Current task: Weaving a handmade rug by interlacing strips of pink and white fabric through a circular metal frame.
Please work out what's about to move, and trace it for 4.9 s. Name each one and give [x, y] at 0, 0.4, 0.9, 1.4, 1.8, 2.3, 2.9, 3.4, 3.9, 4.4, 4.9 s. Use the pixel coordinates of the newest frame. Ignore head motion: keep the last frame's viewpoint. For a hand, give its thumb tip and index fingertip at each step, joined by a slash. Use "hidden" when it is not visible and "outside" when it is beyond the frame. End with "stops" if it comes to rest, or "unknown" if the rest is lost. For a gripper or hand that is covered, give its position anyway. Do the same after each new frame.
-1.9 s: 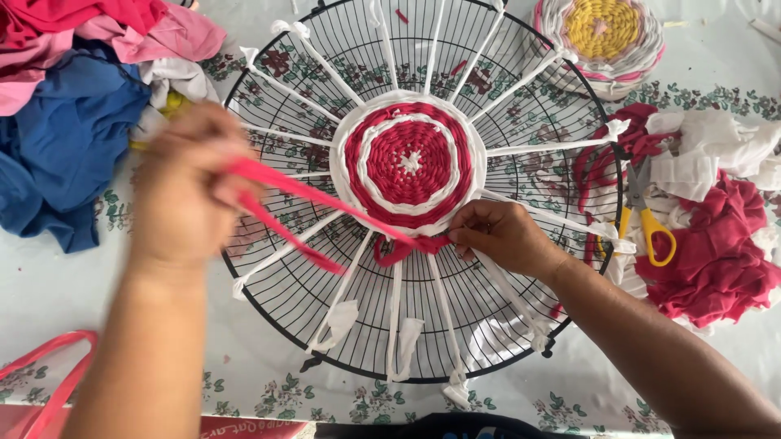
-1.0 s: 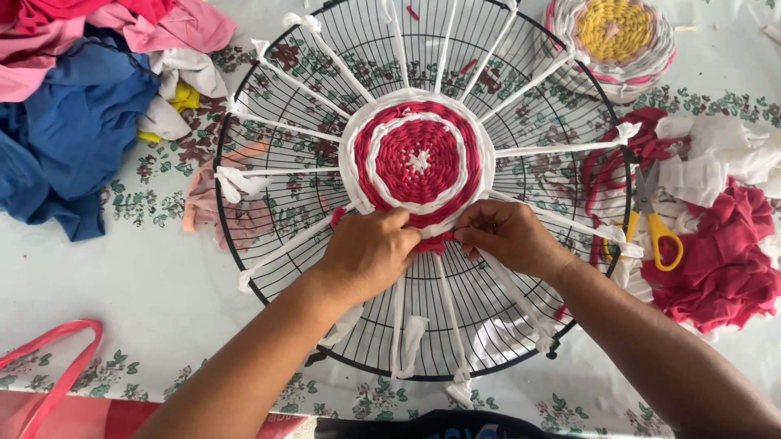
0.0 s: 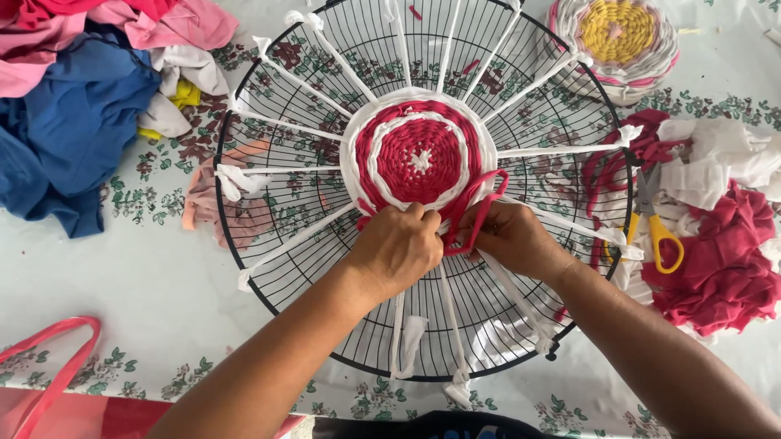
pink fabric strip: [467, 210] [379, 212] [431, 243] [418, 256] [344, 249] [338, 253] [336, 250] [329, 246] [366, 253] [351, 258] [349, 259]
left hand: [417, 234]/[418, 243] [326, 177]/[320, 182] [416, 253]/[418, 242] [408, 248]/[411, 250] [309, 215]/[304, 225] [412, 243]/[415, 254] [423, 262]/[416, 263] [408, 237]/[397, 255] [358, 241]/[375, 209] [318, 275]/[341, 242] [324, 263]/[333, 268]
right hand: [465, 239]/[462, 226] [460, 238]/[459, 228] [462, 237]/[462, 229] [464, 235]/[464, 229] [467, 232]/[463, 227] [465, 234]/[463, 226] [466, 234]/[462, 229] [472, 221]/[463, 217] stops

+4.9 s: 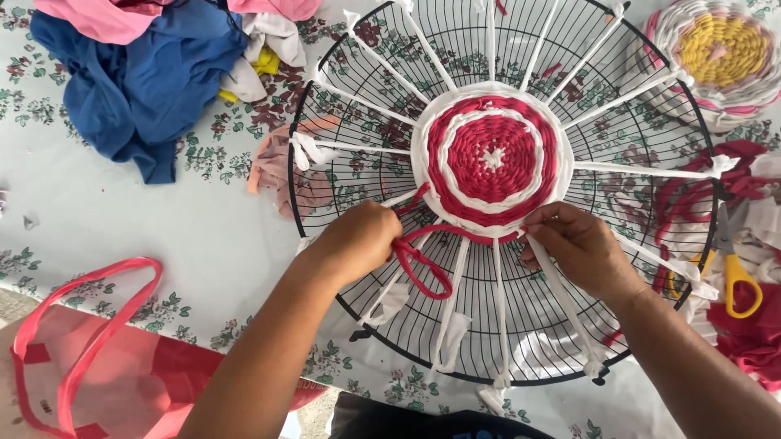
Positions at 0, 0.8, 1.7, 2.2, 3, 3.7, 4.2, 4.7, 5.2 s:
pink fabric strip: [406, 246] [450, 251] [390, 202] [366, 153] [396, 186] [401, 183] [402, 117] [419, 94] [448, 85]
left hand: [382, 247]/[391, 253] [423, 230]/[443, 217] [367, 173]/[376, 173] [370, 102]/[365, 83] [386, 155]/[387, 156] [389, 148]/[406, 148] [401, 64]/[418, 51] outside [423, 88]/[430, 89]

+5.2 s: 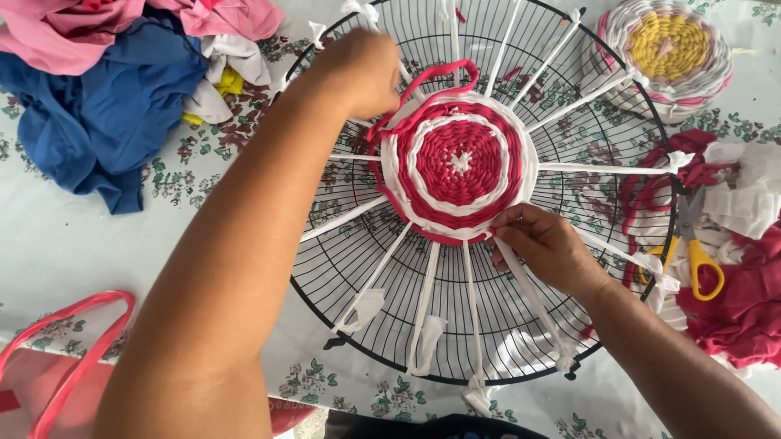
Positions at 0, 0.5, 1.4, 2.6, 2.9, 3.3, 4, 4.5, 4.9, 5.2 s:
pink fabric strip: [409, 91] [426, 73] [447, 68] [447, 68] [447, 68] [447, 68] [448, 67] [397, 114] [417, 94] [421, 99]
left hand: [379, 97]/[386, 98] [451, 1]/[451, 14] [396, 219]/[401, 227] [390, 206]/[389, 208] [389, 204]/[386, 205] [391, 202]/[390, 208] [403, 227]/[407, 231] [373, 147]/[370, 146] [371, 140]/[374, 134] [380, 143]/[380, 130]
right hand: [504, 233]/[494, 230] [504, 237]/[494, 234] [505, 231]/[497, 224] [499, 233]/[494, 225] [492, 235]/[487, 218] [397, 159]/[385, 140] [376, 127]/[375, 126] [390, 123]/[378, 107] [442, 103]/[439, 69] [442, 98]/[434, 76]

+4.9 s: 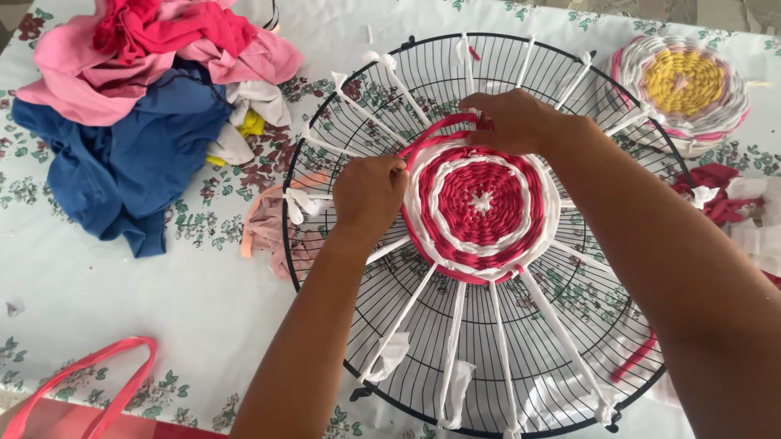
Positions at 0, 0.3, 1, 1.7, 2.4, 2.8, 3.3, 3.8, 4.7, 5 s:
pink fabric strip: [439, 127] [444, 132] [381, 127] [394, 145] [469, 120] [438, 125] [451, 124] [432, 84] [441, 121] [449, 122]
left hand: [400, 175]/[402, 169] [409, 178]/[408, 165] [397, 167]/[391, 165] [401, 172]/[396, 163] [402, 170]/[393, 162] [393, 164]/[392, 149] [395, 166]/[402, 141] [399, 167]/[405, 147] [393, 159]/[399, 135] [395, 165]/[390, 135]
right hand: [468, 137]/[463, 105] [469, 134]/[460, 111] [398, 116]/[379, 103] [411, 144]/[402, 112] [540, 111]/[538, 104] [457, 131]/[443, 106] [491, 124]/[476, 119] [457, 44]/[448, 25] [466, 115]/[469, 75] [484, 113]/[476, 84]

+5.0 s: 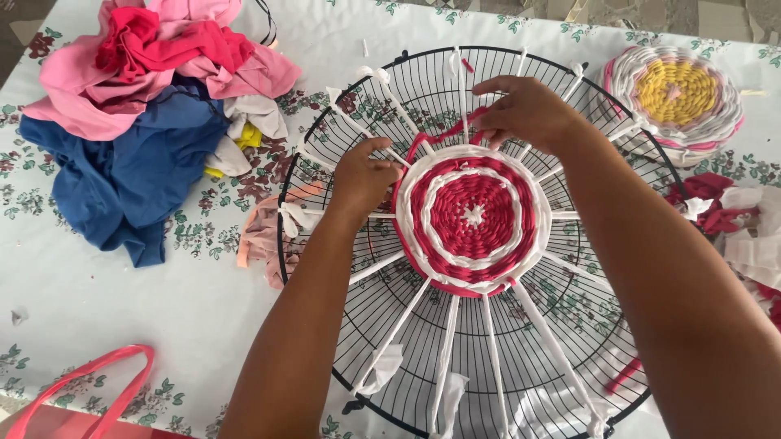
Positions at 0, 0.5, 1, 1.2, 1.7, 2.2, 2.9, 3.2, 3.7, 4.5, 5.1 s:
pink fabric strip: [449, 130] [547, 185] [487, 145] [515, 132] [516, 141] [516, 138] [515, 156] [561, 157] [565, 177] [530, 131] [503, 125]
left hand: [394, 174]/[389, 145] [394, 164]/[380, 137] [395, 170]/[377, 140] [394, 169]/[377, 143] [435, 142]/[447, 137] [457, 144]/[460, 142] [496, 148]/[500, 149] [492, 142]/[493, 150] [494, 142]/[499, 143] [493, 143]/[498, 141] [487, 143]/[494, 139]
right hand: [481, 122]/[473, 93] [540, 178]/[554, 182] [496, 147]/[496, 138] [527, 137]/[519, 130] [538, 140]/[522, 134] [529, 136]/[520, 133] [532, 159]/[521, 156] [574, 175]/[567, 153] [587, 211]/[577, 196] [543, 132]/[537, 126] [531, 137]/[512, 119]

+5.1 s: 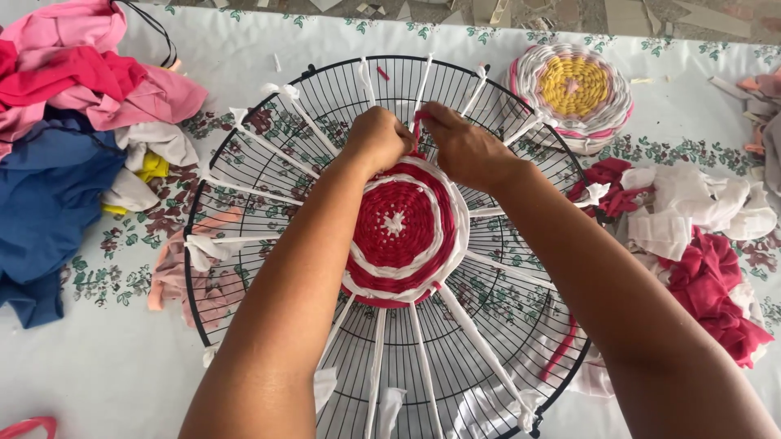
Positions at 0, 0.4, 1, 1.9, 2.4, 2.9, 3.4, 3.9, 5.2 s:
pink fabric strip: [417, 127] [423, 147] [427, 147] [467, 175] [461, 160] [475, 171] [484, 205] [483, 209] [485, 223]
left hand: [405, 146]/[412, 141] [406, 145]/[413, 139] [404, 144]/[412, 138] [403, 145]/[414, 141] [411, 145]/[415, 146] [428, 143]/[423, 146] [434, 158]/[436, 144] [452, 166]/[452, 169] [455, 171]/[454, 173]
right hand: [443, 136]/[424, 121] [438, 155]/[430, 151] [446, 152]/[436, 144] [476, 180]/[476, 174] [476, 157]/[476, 165] [482, 181]/[470, 169] [493, 192]/[476, 175] [494, 202]/[487, 194] [492, 216]/[487, 206]

